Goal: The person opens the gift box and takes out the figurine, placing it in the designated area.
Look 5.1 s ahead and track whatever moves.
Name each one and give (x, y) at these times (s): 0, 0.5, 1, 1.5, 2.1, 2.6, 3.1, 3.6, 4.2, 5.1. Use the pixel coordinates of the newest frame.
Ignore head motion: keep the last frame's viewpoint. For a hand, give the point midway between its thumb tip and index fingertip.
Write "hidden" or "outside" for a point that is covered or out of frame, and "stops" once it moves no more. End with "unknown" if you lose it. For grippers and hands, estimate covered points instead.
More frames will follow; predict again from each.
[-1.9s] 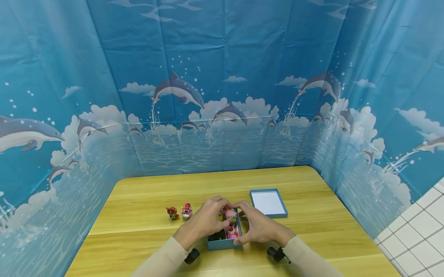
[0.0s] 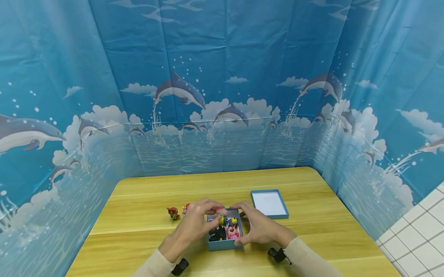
small pink figurine with green tip: (221, 212) (215, 211) (209, 209) (198, 207) (176, 198) (168, 198) (161, 199) (157, 205) (157, 212) (159, 217)
left hand: (230, 213) (224, 211) (219, 210) (207, 207) (184, 199) (176, 199) (170, 198) (165, 206) (166, 212) (168, 217)

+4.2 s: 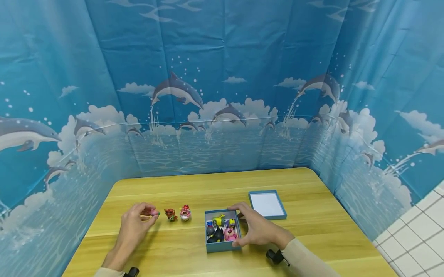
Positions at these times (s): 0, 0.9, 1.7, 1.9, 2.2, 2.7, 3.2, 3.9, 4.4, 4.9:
left hand: (163, 213) (165, 218) (166, 218) (166, 219) (166, 218) (166, 217) (167, 209) (188, 214) (206, 224) (219, 224)

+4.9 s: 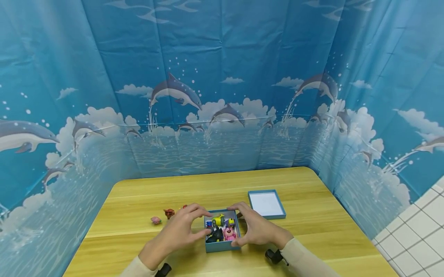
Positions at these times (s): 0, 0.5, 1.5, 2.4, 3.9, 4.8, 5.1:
yellow and blue figurine: (230, 222) (230, 222) (230, 222) (230, 222) (229, 220) (228, 214) (226, 212)
left hand: (218, 224) (227, 220) (236, 219) (239, 221) (237, 222) (235, 214) (233, 213)

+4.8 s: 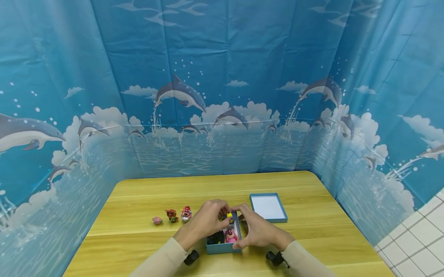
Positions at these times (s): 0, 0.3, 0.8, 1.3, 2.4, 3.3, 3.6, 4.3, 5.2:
yellow and blue figurine: (230, 216) (228, 215) (225, 212) (221, 208) (208, 205) (193, 203) (187, 202) (172, 200) (155, 205)
left hand: (237, 217) (236, 215) (233, 212) (227, 207) (215, 203) (200, 201) (195, 200) (178, 198) (161, 202)

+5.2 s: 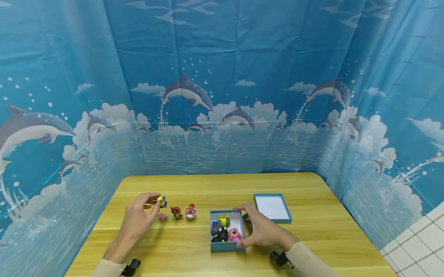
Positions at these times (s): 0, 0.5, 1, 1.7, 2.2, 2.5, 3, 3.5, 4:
yellow and blue figurine: (161, 202) (154, 203) (150, 208) (148, 214) stops
left hand: (167, 199) (160, 200) (156, 206) (153, 212) (153, 213) (153, 213) (153, 211) (157, 204) (172, 203)

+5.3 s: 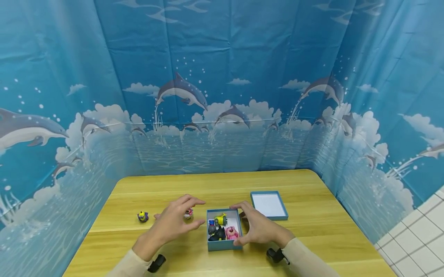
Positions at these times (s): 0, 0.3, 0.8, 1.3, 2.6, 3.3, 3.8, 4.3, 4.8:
left hand: (212, 212) (222, 212) (233, 216) (238, 226) (239, 235) (239, 233) stops

